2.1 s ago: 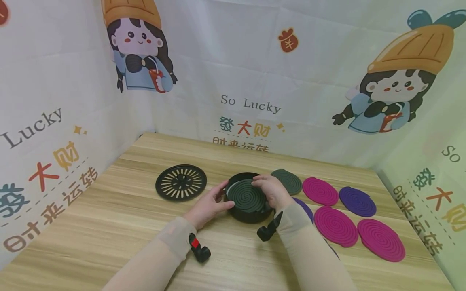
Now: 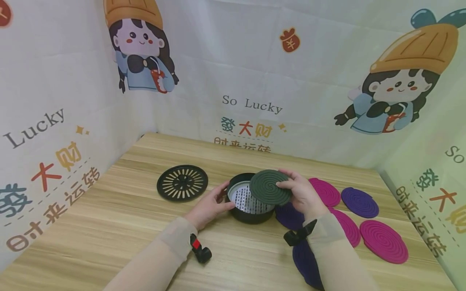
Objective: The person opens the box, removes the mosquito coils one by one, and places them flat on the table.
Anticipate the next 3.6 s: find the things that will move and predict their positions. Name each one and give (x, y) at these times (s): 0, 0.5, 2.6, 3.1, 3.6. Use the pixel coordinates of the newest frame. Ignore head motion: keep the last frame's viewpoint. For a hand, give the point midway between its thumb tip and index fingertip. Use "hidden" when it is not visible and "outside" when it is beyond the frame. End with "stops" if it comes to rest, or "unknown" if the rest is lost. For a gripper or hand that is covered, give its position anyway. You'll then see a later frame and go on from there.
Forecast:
dark green mosquito coil: (272, 187) (299, 196) hidden (373, 271) hidden
right hand: (270, 174) (294, 182) unknown

